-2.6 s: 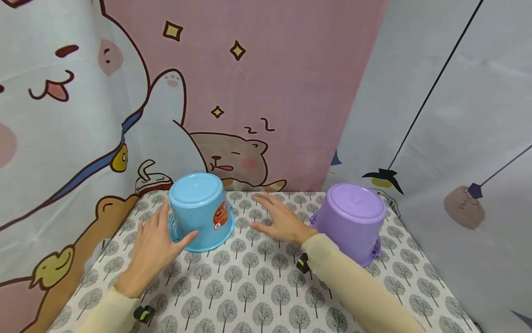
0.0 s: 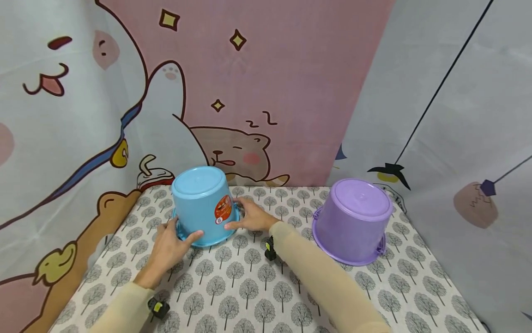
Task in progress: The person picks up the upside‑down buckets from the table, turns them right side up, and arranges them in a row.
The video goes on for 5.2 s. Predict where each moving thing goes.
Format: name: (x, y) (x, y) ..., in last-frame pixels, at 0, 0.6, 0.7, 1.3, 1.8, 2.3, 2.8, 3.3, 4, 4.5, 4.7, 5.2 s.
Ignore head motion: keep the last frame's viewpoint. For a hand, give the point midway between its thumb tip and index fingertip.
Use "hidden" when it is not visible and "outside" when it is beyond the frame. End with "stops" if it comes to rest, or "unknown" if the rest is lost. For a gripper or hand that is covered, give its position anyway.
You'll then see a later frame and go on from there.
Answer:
blue plastic bucket: (205, 206) (203, 203) (203, 203) (205, 200) (204, 196) (209, 191) (212, 184) (214, 185) (215, 190) (216, 198) (217, 200) (213, 197)
left hand: (194, 224) (189, 222) (190, 222) (189, 217) (187, 215) (189, 223) (187, 221) (183, 216) (185, 215) (183, 213) (183, 212) (179, 208)
right hand: (234, 212) (235, 213) (235, 214) (237, 214) (244, 217) (249, 212) (253, 207) (256, 202) (258, 198) (258, 202) (259, 204) (255, 199)

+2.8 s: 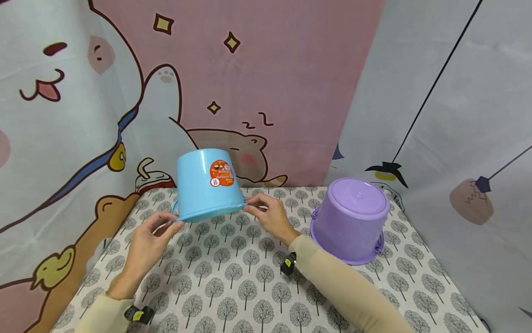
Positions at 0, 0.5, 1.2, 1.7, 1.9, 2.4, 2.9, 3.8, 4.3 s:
blue plastic bucket: (208, 186) (210, 187) (211, 192) (212, 200) (213, 201) (210, 198) (209, 198) (211, 201) (213, 203)
left hand: (184, 223) (181, 218) (182, 217) (180, 215) (180, 214) (176, 210) (177, 205) (182, 198) (184, 199)
right hand: (250, 208) (253, 203) (255, 199) (255, 203) (256, 205) (252, 200) (251, 195) (250, 186) (251, 189)

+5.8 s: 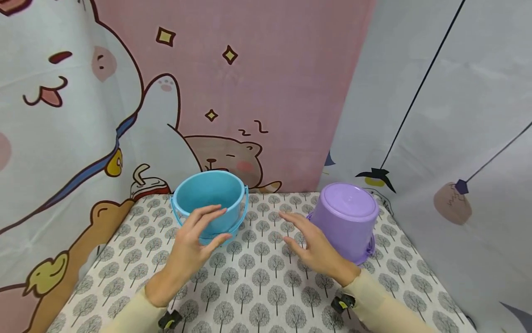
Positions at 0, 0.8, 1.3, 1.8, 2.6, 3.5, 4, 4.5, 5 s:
purple plastic bucket: (343, 223) (343, 223) (343, 223) (343, 223) (341, 223) (342, 218) (342, 213) (342, 207) (343, 201)
left hand: (233, 225) (281, 237) (296, 233) (306, 230) (320, 227) (328, 223) (325, 218) (321, 216) (318, 215)
right hand: (288, 227) (334, 252) (357, 262) (374, 258) (370, 250) (368, 245) (369, 242) (372, 236) (378, 240)

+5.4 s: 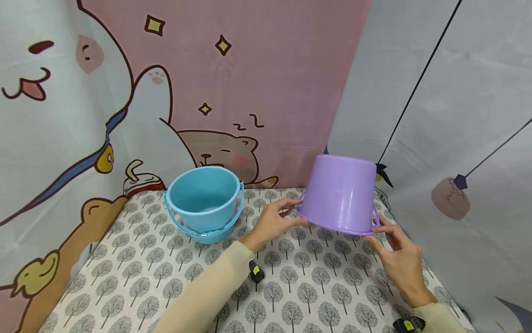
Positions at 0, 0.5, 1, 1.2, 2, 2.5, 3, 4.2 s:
purple plastic bucket: (340, 195) (340, 189) (337, 197) (339, 199) (335, 199) (322, 198) (310, 199) (302, 203)
left hand: (311, 212) (306, 208) (303, 204) (304, 205) (298, 199) (288, 194) (282, 194) (279, 194)
right hand: (377, 237) (382, 230) (384, 226) (385, 224) (380, 217) (365, 207) (352, 197) (341, 192)

